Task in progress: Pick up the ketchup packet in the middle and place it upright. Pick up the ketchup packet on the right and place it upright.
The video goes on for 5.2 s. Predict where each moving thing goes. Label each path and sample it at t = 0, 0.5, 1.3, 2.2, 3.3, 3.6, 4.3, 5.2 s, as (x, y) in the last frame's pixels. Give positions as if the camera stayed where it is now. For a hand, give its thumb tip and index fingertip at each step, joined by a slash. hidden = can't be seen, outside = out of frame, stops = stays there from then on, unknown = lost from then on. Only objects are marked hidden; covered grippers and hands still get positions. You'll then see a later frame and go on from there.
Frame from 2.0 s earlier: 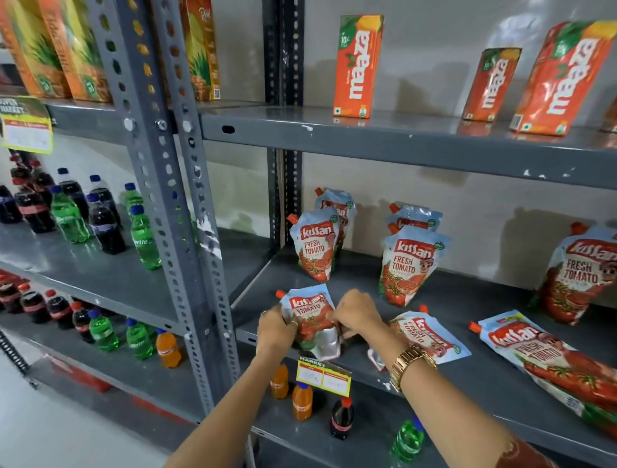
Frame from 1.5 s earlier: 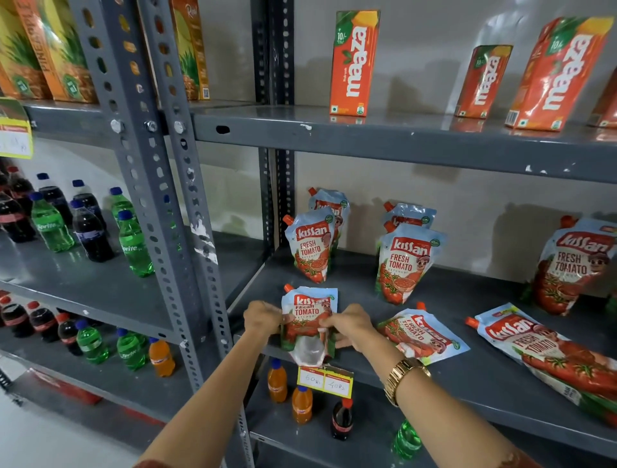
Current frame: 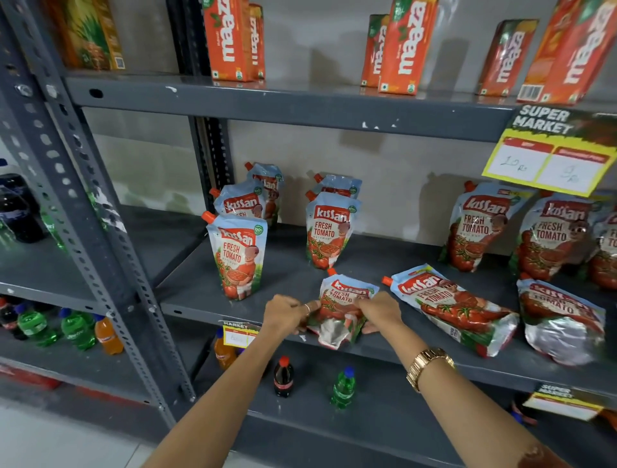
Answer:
small Kissan ketchup pouch: (339, 307) (348, 274) (344, 276) stops
large Kissan ketchup pouch: (453, 309) (453, 309) (445, 305) (442, 314) (456, 274) stops
large Kissan ketchup pouch: (562, 320) (562, 320) (562, 320) (562, 320) (562, 320) (562, 320) (559, 321) (565, 297)
left hand: (320, 302)/(307, 321) (327, 296)/(322, 286) (372, 313)/(376, 317) (434, 300)/(422, 309) (438, 284)/(437, 279) (480, 312)/(488, 312) (549, 311)/(541, 318) (534, 297)/(521, 284)
right hand: (350, 301)/(359, 306) (362, 286)/(371, 275) (457, 286)/(443, 281) (462, 317)/(458, 315) (541, 304)/(533, 292) (602, 339)/(615, 333) (576, 323)/(564, 331) (584, 298)/(583, 294)

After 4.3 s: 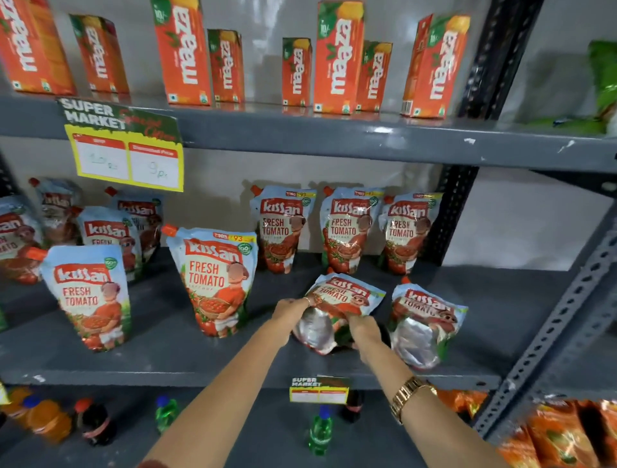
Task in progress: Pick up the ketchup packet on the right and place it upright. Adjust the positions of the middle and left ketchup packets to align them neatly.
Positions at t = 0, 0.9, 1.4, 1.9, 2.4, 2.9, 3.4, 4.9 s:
large Kissan ketchup pouch: (335, 310) (324, 287) (321, 279) stops
large Kissan ketchup pouch: (423, 324) (423, 324) (423, 324) (415, 320) (415, 326) (413, 324) (443, 291) (443, 291)
left hand: (315, 303)/(313, 310) (301, 291)/(297, 280) (293, 293)/(279, 283) (348, 310)/(350, 315) (406, 312)/(395, 319) (414, 325)/(413, 320) (433, 305)/(428, 292) (333, 285)/(326, 288)
right hand: (346, 310)/(346, 319) (344, 285)/(341, 282) (371, 294)/(371, 286) (438, 318)/(443, 308) (441, 317)/(444, 329) (445, 304)/(445, 309) (479, 285)/(473, 284) (428, 298)/(433, 287)

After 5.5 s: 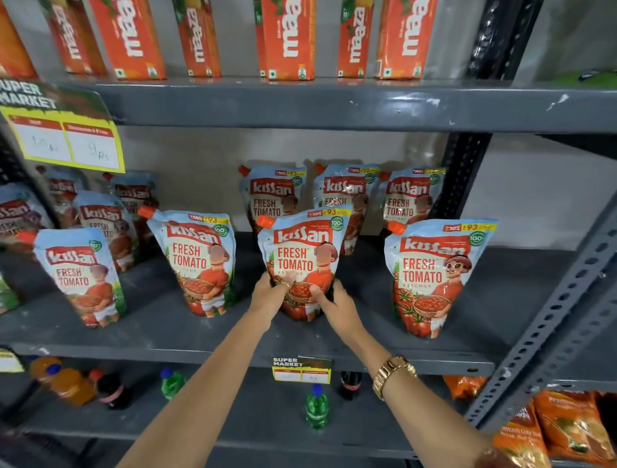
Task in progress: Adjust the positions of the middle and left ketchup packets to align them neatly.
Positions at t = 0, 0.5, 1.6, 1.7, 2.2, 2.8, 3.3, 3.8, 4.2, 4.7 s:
small Kissan ketchup pouch: (83, 276) (83, 276) (83, 276) (83, 276) (83, 276) (83, 276) (83, 276) (93, 275) (75, 274) (68, 274)
large Kissan ketchup pouch: (196, 262) (196, 262) (196, 262) (201, 260) (226, 267) (243, 275) stops
large Kissan ketchup pouch: (303, 262) (324, 269) (336, 275) stops
left hand: (293, 273)/(284, 270) (313, 280)/(304, 277) (192, 273)/(175, 274) (194, 274)/(176, 268) (221, 287)/(212, 276) (210, 297)/(200, 290) (92, 286)/(93, 288) (88, 291)/(87, 283) (68, 286)/(68, 279) (38, 281)/(39, 277)
right hand: (310, 287)/(322, 278) (334, 295)/(341, 292) (221, 295)/(240, 274) (203, 296)/(231, 273) (224, 298)/(246, 290) (257, 303)/(271, 291) (193, 309)/(184, 298) (95, 307)/(121, 292) (69, 301)/(92, 293) (55, 298)/(93, 273)

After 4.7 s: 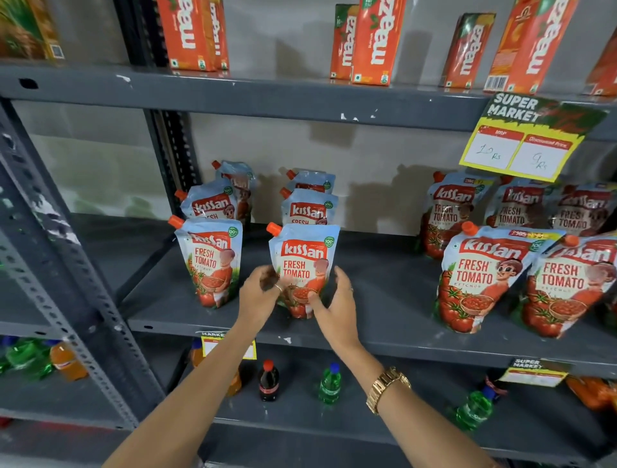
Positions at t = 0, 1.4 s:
small Kissan ketchup pouch: (211, 261) (196, 259)
left hand: (284, 274)/(272, 270) (188, 274)/(180, 273)
right hand: (309, 291)/(330, 269) (208, 281)/(215, 284)

